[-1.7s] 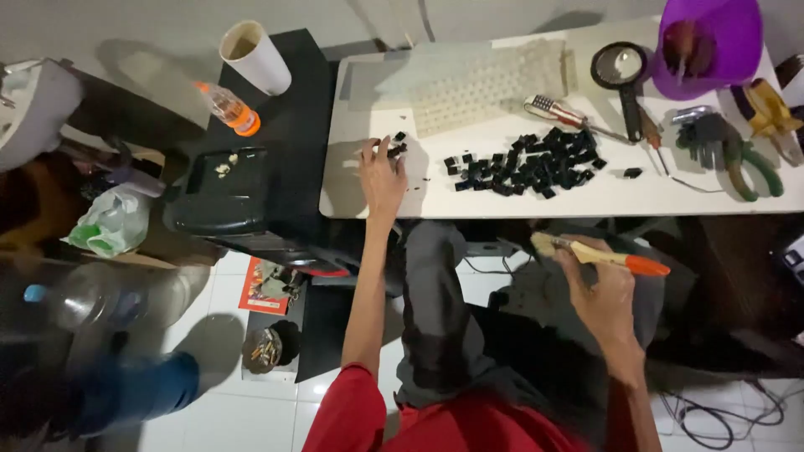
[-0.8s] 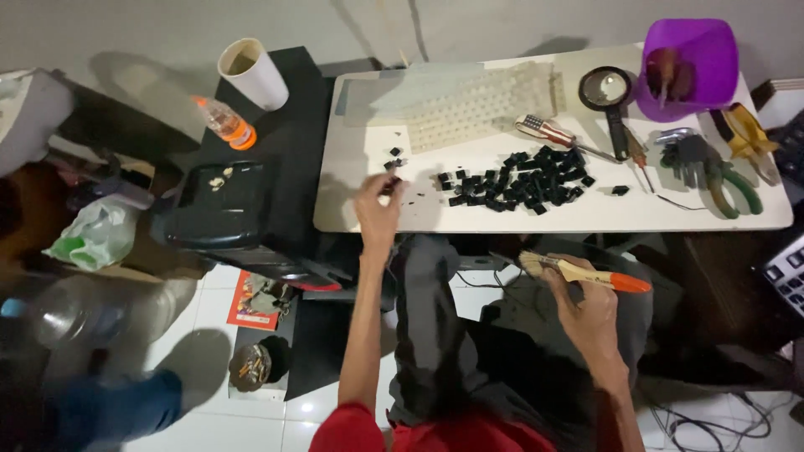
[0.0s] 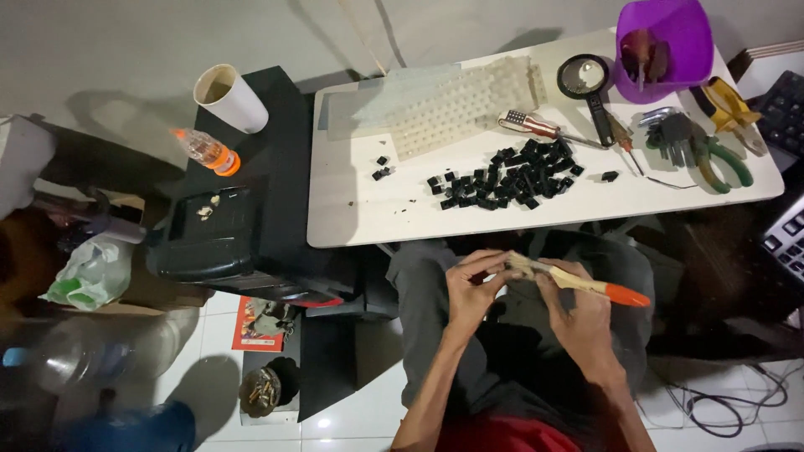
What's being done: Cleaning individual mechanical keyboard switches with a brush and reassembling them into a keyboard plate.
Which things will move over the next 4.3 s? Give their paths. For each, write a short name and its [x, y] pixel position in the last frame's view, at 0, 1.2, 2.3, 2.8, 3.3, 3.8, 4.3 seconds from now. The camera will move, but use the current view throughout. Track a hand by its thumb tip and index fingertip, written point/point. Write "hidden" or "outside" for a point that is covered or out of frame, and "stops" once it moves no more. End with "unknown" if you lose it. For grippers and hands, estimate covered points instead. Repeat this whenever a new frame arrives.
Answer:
wooden brush with orange tip: [578, 281] [586, 285] [569, 282] [583, 299] [614, 305] [594, 296] [590, 286]
right hand: [538, 276]/[540, 268] [549, 282]/[550, 276] [541, 288]/[546, 282] [545, 286]/[548, 283] [562, 289]/[561, 280] [558, 278]/[559, 270] [555, 271]/[555, 265]

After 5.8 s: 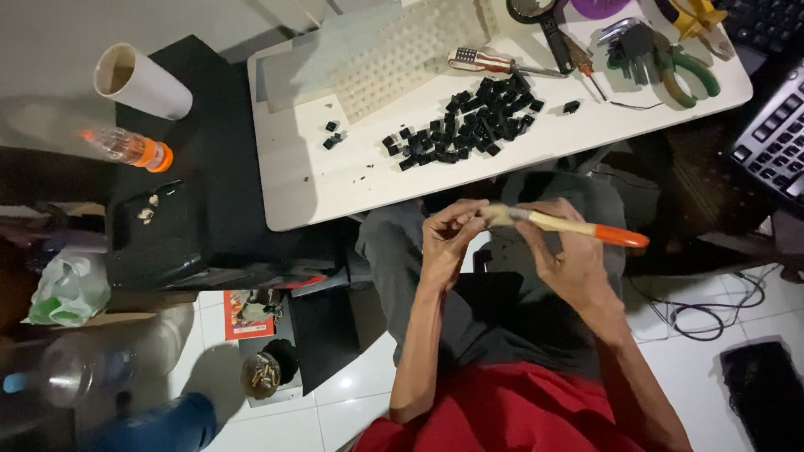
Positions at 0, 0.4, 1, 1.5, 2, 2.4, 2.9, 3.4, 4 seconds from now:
wooden brush with orange tip: [564, 226] [572, 217] [561, 227] [561, 227] [557, 228] [545, 224] [546, 226] [522, 213] [553, 218]
black keycap: [481, 213] [469, 208] [393, 159] stops
black keycap: [328, 144] [328, 144] [328, 144] [328, 144] [331, 152] [425, 194] [455, 210] [460, 211] [468, 213]
left hand: [485, 221]/[480, 207] [470, 216]/[465, 201] [400, 162]/[395, 155] [339, 150]/[320, 137] [346, 148]/[338, 140] [438, 200]/[424, 183] [459, 215]/[448, 178] [458, 216]/[453, 181] [473, 219]/[466, 197]
right hand: [519, 221]/[522, 214] [527, 218]/[530, 211] [520, 227]/[522, 223] [518, 230]/[520, 226] [514, 231]/[516, 227] [504, 221]/[505, 214] [502, 212]/[503, 203] stops

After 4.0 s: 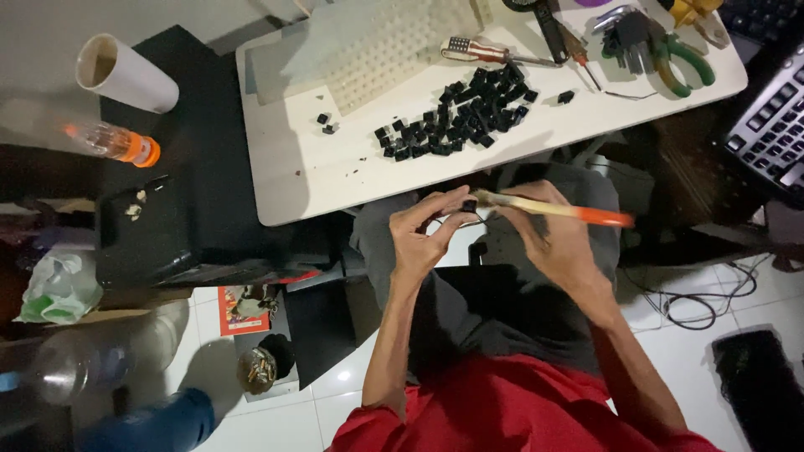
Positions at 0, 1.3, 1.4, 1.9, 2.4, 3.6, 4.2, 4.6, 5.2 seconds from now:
wooden brush with orange tip: [554, 210] [552, 227] [551, 226] [563, 225] [535, 226] [553, 234] [563, 226] [557, 231] [531, 235]
black keycap: [469, 206] [475, 218] [474, 217] [474, 209] [472, 206] [476, 205] [470, 197] [467, 196] [453, 197]
left hand: [472, 212]/[465, 190] [486, 228]/[475, 209] [484, 228]/[473, 211] [477, 218]/[466, 200] [478, 217]/[468, 198] [482, 207]/[483, 204] [461, 189]/[473, 181] [462, 197]/[483, 195] [437, 189]/[461, 184]
right hand: [507, 206]/[504, 199] [508, 220]/[504, 214] [508, 217]/[505, 212] [515, 221]/[514, 215] [507, 223]/[507, 215] [511, 215]/[508, 208] [512, 214]/[515, 204] [505, 211]/[505, 202] [498, 216]/[494, 205]

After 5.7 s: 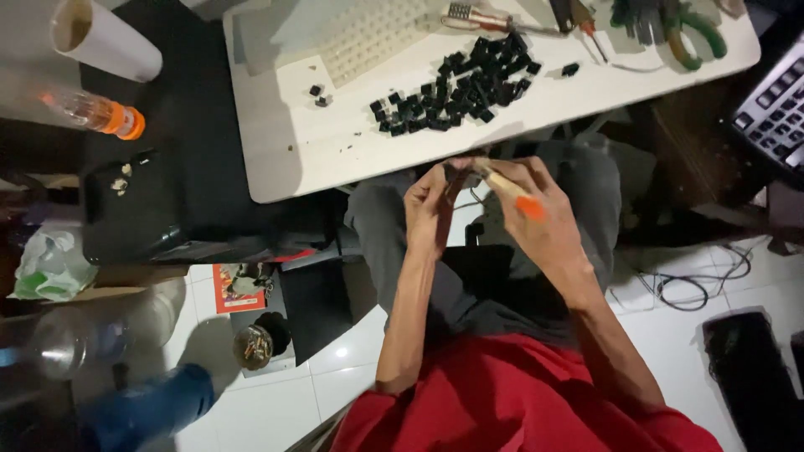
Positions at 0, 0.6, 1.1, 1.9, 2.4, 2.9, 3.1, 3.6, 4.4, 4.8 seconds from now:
wooden brush with orange tip: [507, 188] [534, 189] [534, 192] [536, 203] [559, 211] [554, 209] [553, 214] [568, 209] [555, 215] [527, 203]
black keycap: [452, 172] [366, 141] [369, 134] stops
black keycap: [322, 102] [322, 102] [326, 103] [463, 190] [469, 197] [471, 200] [467, 204] [467, 201] [456, 195] [442, 208]
left hand: [437, 164]/[444, 160] [376, 135]/[373, 123] [335, 103]/[319, 100] [483, 193]/[478, 175] [479, 201]/[475, 187] [477, 204]/[478, 193] [483, 203]/[480, 191] [487, 205]/[479, 195] [462, 192]/[470, 188] [451, 196]/[459, 191]
right hand: [504, 186]/[503, 177] [507, 186]/[508, 175] [508, 192]/[509, 179] [496, 195]/[497, 188] [512, 202]/[511, 192] [517, 205]/[517, 194] [508, 211]/[508, 205] [516, 208]/[513, 201] [500, 210]/[500, 204] [489, 206]/[487, 200]

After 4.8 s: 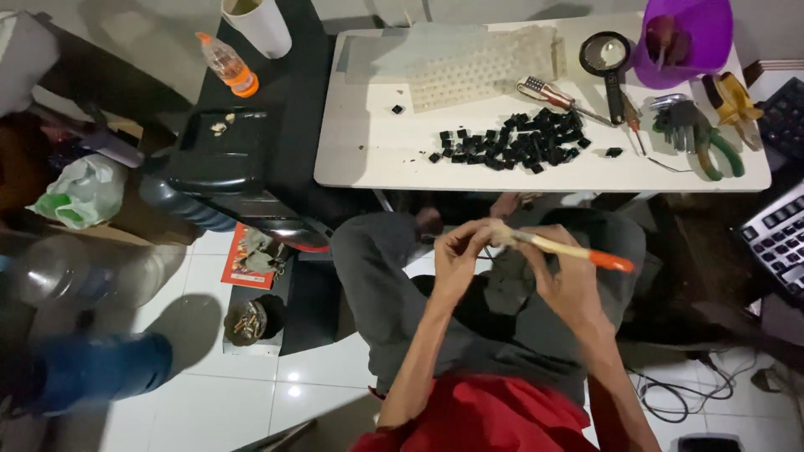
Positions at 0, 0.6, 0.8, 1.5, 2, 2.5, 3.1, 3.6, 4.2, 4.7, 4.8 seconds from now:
wooden brush with orange tip: [560, 249] [552, 251] [570, 254] [574, 245] [548, 244] [566, 236] [565, 230] [572, 232] [569, 242] [560, 232] [559, 232]
black keycap: [489, 231] [488, 229] [493, 227] [498, 229] [494, 225] [496, 225] [499, 219] [491, 212] [495, 213] [474, 181] [474, 170]
left hand: [491, 229]/[499, 227] [497, 228]/[502, 223] [491, 229]/[496, 223] [497, 235]/[498, 230] [494, 220]/[504, 220] [495, 227]/[506, 222] [498, 228]/[504, 226] [488, 212]/[500, 215] [493, 206]/[502, 223] [477, 183]/[477, 174] [481, 173]/[477, 162]
right hand: [525, 244]/[526, 238] [518, 248]/[518, 239] [530, 245]/[529, 236] [531, 243]/[536, 234] [527, 250]/[533, 246] [522, 231]/[528, 225] [522, 224]/[528, 227] [531, 226]/[535, 220] [525, 231]/[528, 224] [529, 228]/[533, 223] [529, 226]/[532, 220]

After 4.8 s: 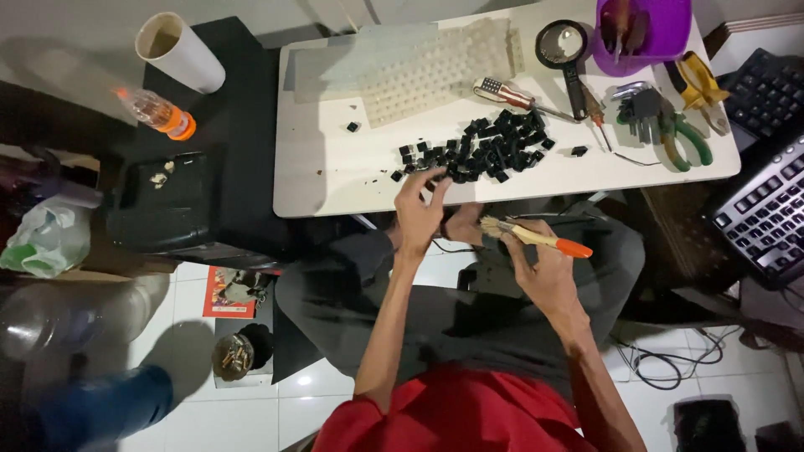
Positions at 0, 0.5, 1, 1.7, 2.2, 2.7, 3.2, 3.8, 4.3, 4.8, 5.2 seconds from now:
wooden brush with orange tip: [535, 239] [537, 241] [533, 245] [545, 244] [528, 245] [551, 242] [553, 238] [550, 244] [522, 239] [544, 258] [556, 249]
black keycap: [352, 127] [352, 127] [348, 127] [468, 235] [469, 230] [474, 233] [472, 232] [466, 228] [461, 226] [475, 232] [488, 225]
left hand: [449, 178]/[445, 167] [426, 145]/[424, 141] [356, 128]/[348, 123] [476, 240]/[477, 222] [471, 231]/[471, 215] [482, 234]/[481, 217] [473, 235]/[471, 224] [468, 231]/[469, 215] [460, 227]/[464, 216] [480, 235]/[485, 224] [479, 234]/[486, 221]
right hand: [504, 235]/[507, 228] [501, 237]/[509, 229] [500, 247]/[504, 237] [507, 242]/[508, 234] [498, 251]/[503, 243] [508, 244]/[512, 235] [509, 241]/[513, 231] [508, 243]/[510, 236] [506, 250]/[510, 246] [507, 245]/[505, 237] [524, 234]/[522, 223]

